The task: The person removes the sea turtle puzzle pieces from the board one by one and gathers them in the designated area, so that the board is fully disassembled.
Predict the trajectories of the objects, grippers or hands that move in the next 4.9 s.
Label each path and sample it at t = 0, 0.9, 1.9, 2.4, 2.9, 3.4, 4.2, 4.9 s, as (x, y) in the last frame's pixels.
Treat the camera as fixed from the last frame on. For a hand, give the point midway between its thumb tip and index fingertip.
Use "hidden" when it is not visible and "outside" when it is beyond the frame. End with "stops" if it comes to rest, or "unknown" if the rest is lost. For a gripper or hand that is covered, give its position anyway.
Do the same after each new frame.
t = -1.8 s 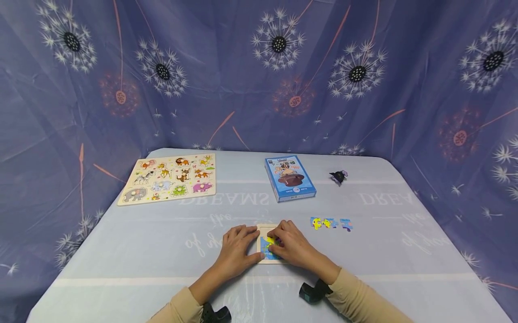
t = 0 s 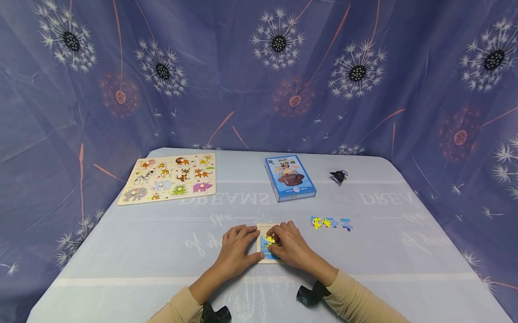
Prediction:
blue and yellow puzzle piece: (268, 240) (272, 239) (318, 234) stops
right hand: (269, 245) (274, 242) (322, 238) (324, 238) (323, 239) (323, 239) (323, 238) (288, 245)

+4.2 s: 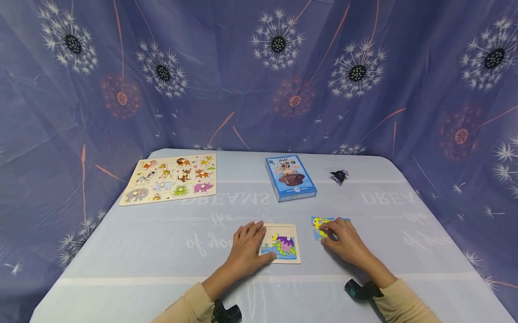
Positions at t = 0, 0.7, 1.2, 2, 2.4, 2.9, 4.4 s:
yellow, green and purple puzzle piece: (277, 241) (277, 241) (277, 241) (277, 241) (277, 240) (277, 239) (326, 236)
right hand: (323, 238) (289, 245) (281, 245) (281, 245) (281, 244) (280, 243) (332, 239)

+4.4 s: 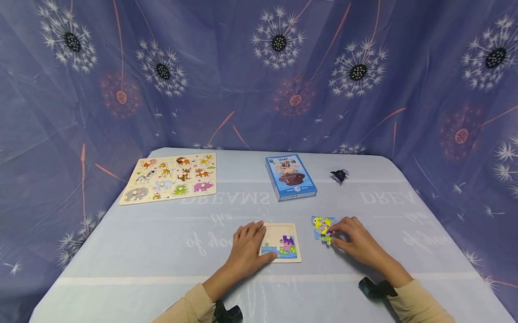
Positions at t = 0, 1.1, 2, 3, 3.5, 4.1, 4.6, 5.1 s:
right hand: (332, 239) (340, 239) (340, 239) (293, 244) (291, 245) (292, 244) (290, 244) (298, 242)

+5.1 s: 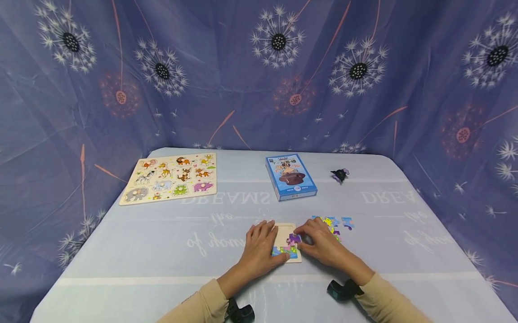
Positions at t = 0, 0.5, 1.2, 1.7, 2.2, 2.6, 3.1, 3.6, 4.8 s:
purple and pink puzzle piece: (294, 239) (330, 233) (351, 236) stops
right hand: (298, 242) (334, 238) (358, 239) (357, 240) (356, 240) (356, 240) (339, 240) (301, 247) (271, 256)

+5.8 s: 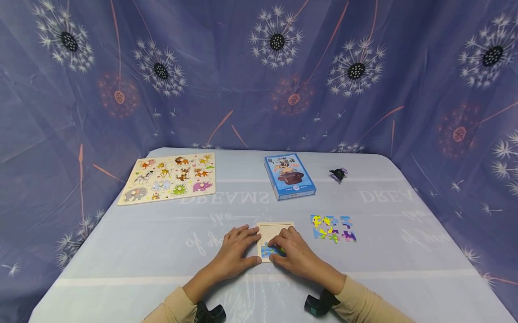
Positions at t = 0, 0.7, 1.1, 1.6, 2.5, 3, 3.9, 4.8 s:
blue corner puzzle piece: (266, 251) (266, 251) (266, 250) (266, 250) (275, 246) (309, 248) (323, 251) (324, 251)
right hand: (269, 256) (270, 255) (270, 254) (269, 255) (279, 251) (313, 254) (329, 256) (326, 255)

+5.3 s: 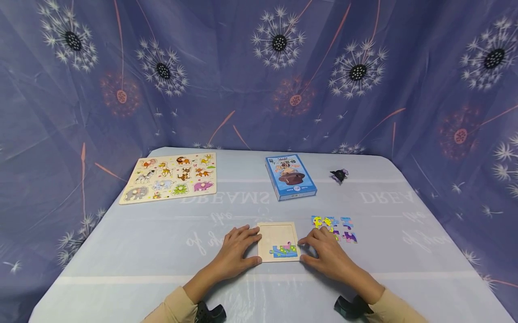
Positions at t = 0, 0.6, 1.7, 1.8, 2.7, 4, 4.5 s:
blue and green puzzle piece: (279, 252) (278, 252) (279, 252) (279, 251) (277, 251) (327, 249) (340, 251)
right hand: (300, 255) (281, 256) (281, 257) (281, 256) (281, 255) (333, 252) (346, 255)

